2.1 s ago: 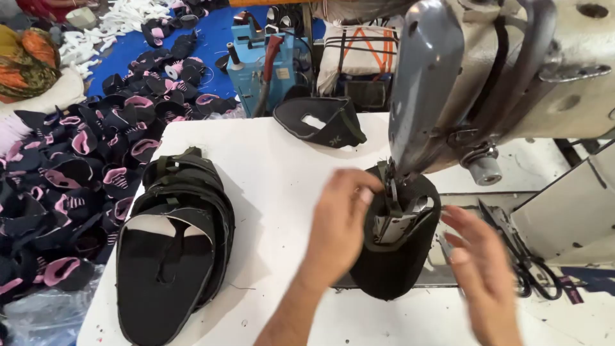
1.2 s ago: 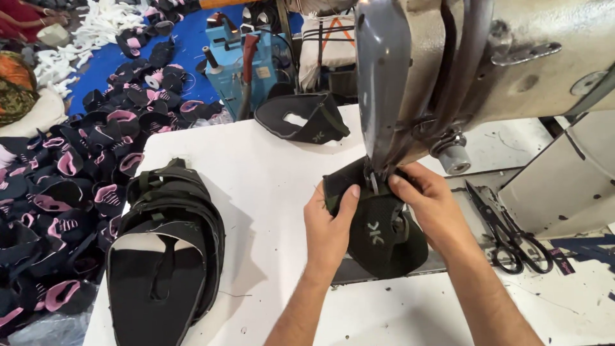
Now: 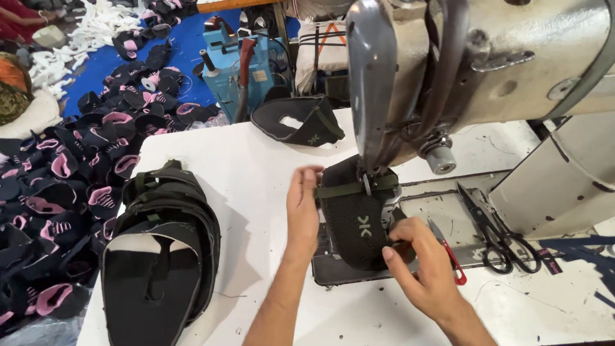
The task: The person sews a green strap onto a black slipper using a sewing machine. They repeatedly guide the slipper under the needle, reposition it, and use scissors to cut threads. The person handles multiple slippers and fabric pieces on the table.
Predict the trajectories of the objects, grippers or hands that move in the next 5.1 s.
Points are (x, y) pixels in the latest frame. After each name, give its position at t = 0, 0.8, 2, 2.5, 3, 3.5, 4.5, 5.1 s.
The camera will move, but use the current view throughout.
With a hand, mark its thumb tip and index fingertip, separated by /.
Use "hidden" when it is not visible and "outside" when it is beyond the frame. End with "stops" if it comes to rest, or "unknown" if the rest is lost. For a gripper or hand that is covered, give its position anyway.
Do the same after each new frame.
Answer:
black slipper upper with green strap: (363, 216) (377, 201) (367, 177) stops
black slipper upper with green strap: (152, 284) (152, 284) (152, 284) (163, 277) (180, 331) (303, 289) (302, 275) (301, 272)
red thread snips: (449, 254) (449, 254) (449, 254) (449, 254) (449, 254) (449, 254) hidden (367, 309)
left hand: (312, 173)/(324, 172) (370, 224)/(366, 230) (297, 253)/(287, 239) (171, 320)/(118, 336) outside (354, 312)/(340, 295) (320, 319)/(315, 303) (312, 312)/(310, 311)
right hand: (387, 251)/(393, 239) (411, 240)/(388, 225) (550, 284)/(551, 268) (406, 314)/(396, 304) (409, 318)/(405, 302) (381, 326)/(385, 316) (439, 254)/(442, 256) (363, 317)/(370, 301)

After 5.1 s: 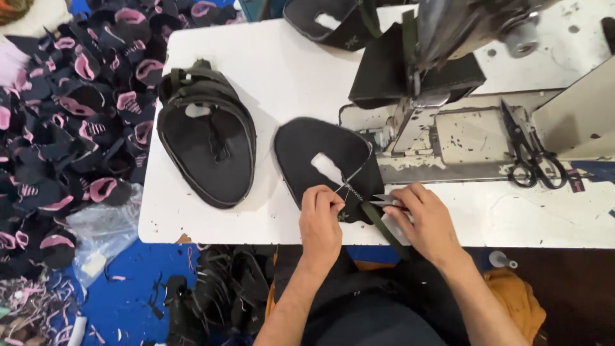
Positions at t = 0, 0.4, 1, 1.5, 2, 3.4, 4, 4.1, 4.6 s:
black slipper upper with green strap: (411, 69) (411, 69) (411, 69) (411, 69) (411, 69) outside (397, 7) (392, 6) outside
black slipper upper with green strap: (327, 168) (327, 164) (332, 172) (324, 167) (412, 206) (412, 122) stops
red thread snips: (392, 202) (356, 179) (413, 153) outside stops
left hand: (338, 202)/(336, 200) (338, 203)/(337, 199) (354, 277)/(354, 278) (361, 194)/(347, 174) (429, 266)/(419, 216) (395, 27)/outside (416, 26)/outside (413, 23)/outside outside
right hand: (386, 209)/(394, 196) (363, 200)/(371, 187) (414, 184)/(426, 178) (369, 218)/(374, 211) (454, 271)/(457, 206) (469, 189)/(465, 175) (467, 55)/(466, 48) (454, 35)/(452, 25) (471, 57)/(479, 49)

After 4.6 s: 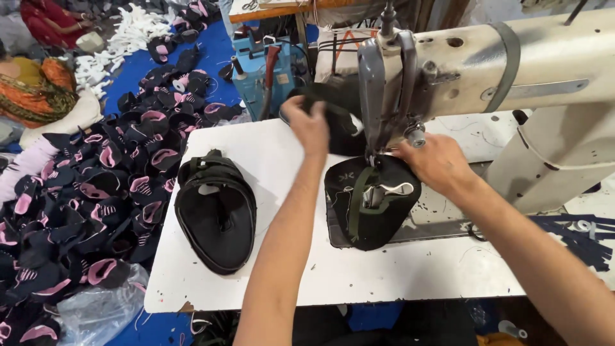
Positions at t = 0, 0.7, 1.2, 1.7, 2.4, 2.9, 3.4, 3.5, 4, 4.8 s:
black slipper upper with green strap: (332, 115) (315, 111) stops
black slipper upper with green strap: (371, 200) (363, 190) (366, 191) (367, 195) (367, 191) (371, 190) (373, 207) (376, 201) (371, 193) (366, 195)
left hand: (320, 103)/(301, 98) (364, 202)/(366, 199) (363, 191)/(369, 188) (360, 188)/(364, 182) (372, 184)/(374, 178) (373, 185)/(375, 177) (361, 168)/(352, 158) (361, 177)/(350, 175) (358, 172)/(349, 175) (322, 185)/(321, 179)
right hand: (402, 155)/(406, 150) (380, 175)/(383, 157) (384, 165)/(390, 156) (384, 178)/(386, 160) (385, 165)/(387, 154) (588, 197)/(589, 197) (568, 179)/(581, 173) (570, 174)/(573, 172) (570, 173)/(570, 165) (568, 189)/(580, 175)

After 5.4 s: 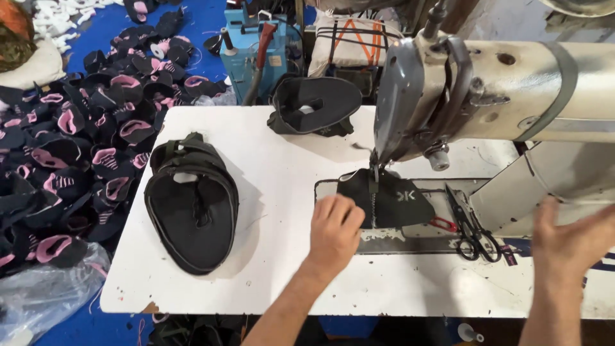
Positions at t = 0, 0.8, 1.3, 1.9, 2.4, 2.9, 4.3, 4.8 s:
black slipper upper with green strap: (382, 199) (391, 181) (390, 164) (359, 177) (357, 182) (364, 188) (367, 181) (366, 177)
left hand: (354, 218)/(358, 210) (373, 199)/(375, 181) (372, 179)/(374, 162) (378, 214)/(366, 188) (355, 226)/(338, 203) (376, 201)/(377, 182) (357, 181)/(351, 169) (354, 176)/(349, 163)
right hand: (549, 204)/(588, 187) (401, 204)/(395, 177) (415, 202)/(402, 162) (581, 227)/(597, 208) (566, 206)/(573, 189) (373, 228)/(377, 231) (390, 183)/(397, 167) (607, 191)/(595, 182)

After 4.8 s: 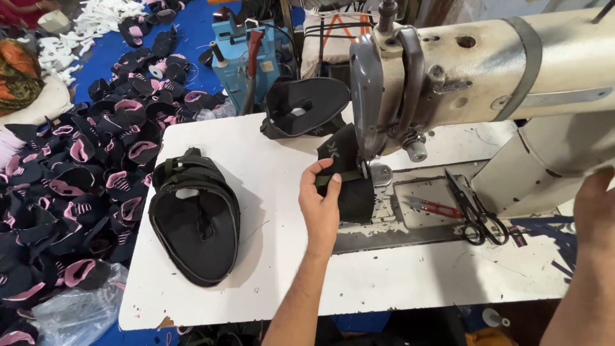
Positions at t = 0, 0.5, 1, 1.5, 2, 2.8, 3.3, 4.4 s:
black slipper upper with green strap: (346, 176) (343, 174) (338, 177) (346, 184) (367, 210) (361, 203) stops
left hand: (337, 176)/(330, 163) (335, 176)/(328, 163) (330, 178)/(322, 166) (354, 149)/(354, 125) (358, 210)/(355, 183) (362, 212)/(368, 206) (353, 193)/(361, 185) (356, 188)/(364, 179)
right hand: (600, 163)/(587, 154) (578, 172)/(575, 163) (571, 180)/(564, 177) (387, 219)/(396, 203) (377, 188)/(385, 170) (379, 179)/(386, 168) (380, 163)/(385, 159) (550, 167)/(558, 158)

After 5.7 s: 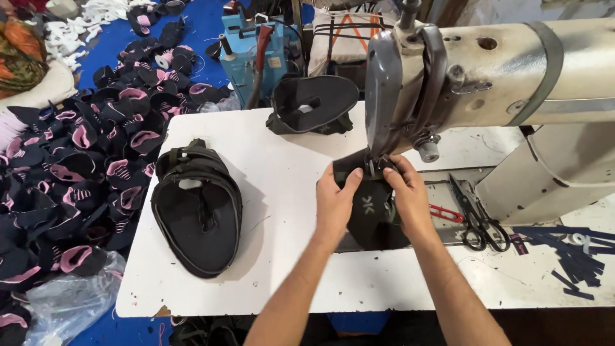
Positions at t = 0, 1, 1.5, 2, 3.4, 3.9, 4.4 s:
black slipper upper with green strap: (371, 200) (371, 194) (381, 203) (373, 181) (369, 161) stops
left hand: (354, 170)/(357, 166) (354, 171)/(349, 165) (334, 193)/(342, 175) (366, 201)/(369, 202) (218, 237)/(176, 236) (189, 256)/(161, 257) (192, 257)/(163, 257)
right hand: (387, 170)/(384, 161) (389, 169)/(385, 161) (429, 182)/(433, 178) (398, 208)/(389, 193) (462, 232)/(460, 226) (373, 260)/(367, 252) (361, 277)/(354, 267)

